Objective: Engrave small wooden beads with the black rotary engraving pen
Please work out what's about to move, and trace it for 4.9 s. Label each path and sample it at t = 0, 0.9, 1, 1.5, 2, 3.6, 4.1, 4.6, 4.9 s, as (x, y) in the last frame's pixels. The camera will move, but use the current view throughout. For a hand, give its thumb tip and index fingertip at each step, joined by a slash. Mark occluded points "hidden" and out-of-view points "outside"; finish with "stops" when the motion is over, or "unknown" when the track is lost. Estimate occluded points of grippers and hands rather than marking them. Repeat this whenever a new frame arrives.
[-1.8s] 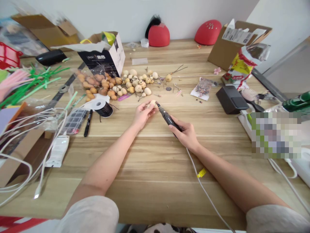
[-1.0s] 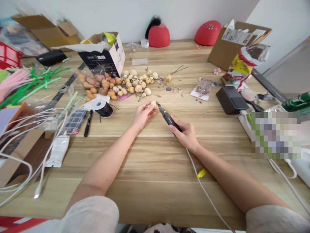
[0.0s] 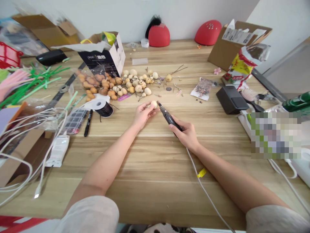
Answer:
black rotary engraving pen: (169, 118) (170, 119) (168, 119) (168, 119) (170, 118) (165, 126) (166, 126) (165, 125) (167, 119)
left hand: (156, 103)/(155, 102) (156, 103)/(155, 102) (156, 104)/(155, 102) (157, 103)/(155, 102) (157, 104)/(155, 102) (168, 118)/(165, 120) (167, 117)/(166, 119) (166, 114)/(162, 119) (165, 113)/(161, 115)
right hand: (170, 126)/(167, 119) (170, 125)/(167, 120) (170, 125)/(167, 120) (170, 126)/(167, 120) (170, 125)/(167, 118) (288, 135)/(293, 137) (298, 144)/(299, 148) (167, 146)/(166, 127) (167, 130)/(165, 113)

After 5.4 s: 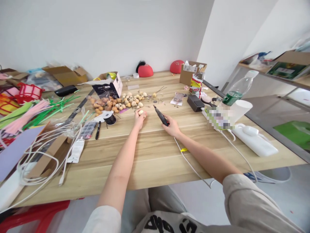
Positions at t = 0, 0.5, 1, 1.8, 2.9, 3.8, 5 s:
small pale wooden bead: (141, 113) (145, 113) (146, 112) stops
left hand: (146, 112)/(141, 110) (151, 116)/(146, 111) (151, 112)/(149, 109) (152, 116)/(149, 111) stops
right hand: (163, 125)/(161, 115) (162, 125)/(162, 116) (162, 124)/(162, 116) (161, 127)/(160, 118) (161, 127)/(157, 122) stops

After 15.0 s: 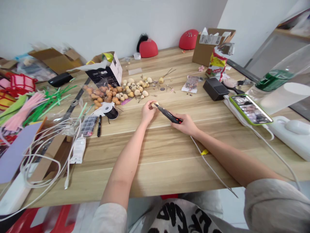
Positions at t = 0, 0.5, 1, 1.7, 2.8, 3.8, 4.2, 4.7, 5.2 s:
black rotary engraving pen: (168, 115) (170, 114) (170, 113) (168, 115) (170, 113) (170, 114) (169, 113) (172, 110) (173, 110)
left hand: (158, 108)/(156, 102) (158, 108)/(156, 102) (160, 106)/(156, 102) (159, 108)/(157, 101) (158, 109)/(157, 98) (158, 110)/(158, 99) (157, 110)/(158, 100) (156, 108)/(155, 100) (156, 102)/(154, 101)

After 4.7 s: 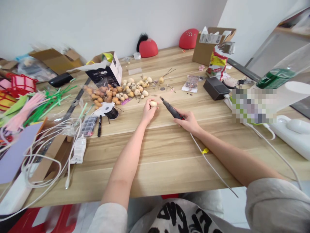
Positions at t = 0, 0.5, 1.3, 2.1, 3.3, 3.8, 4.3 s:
black rotary engraving pen: (172, 110) (173, 109) (172, 110) (172, 110) (170, 113) (168, 115) (167, 115)
left hand: (156, 108)/(155, 99) (157, 102)/(154, 100) (154, 100)/(152, 98) (150, 99)/(149, 99) (152, 99)/(151, 102) stops
right hand: (174, 120)/(170, 110) (174, 119)/(170, 110) (173, 119)/(170, 111) (173, 120)/(169, 111) (171, 122)/(167, 113) (170, 124)/(166, 113) (170, 125)/(166, 114)

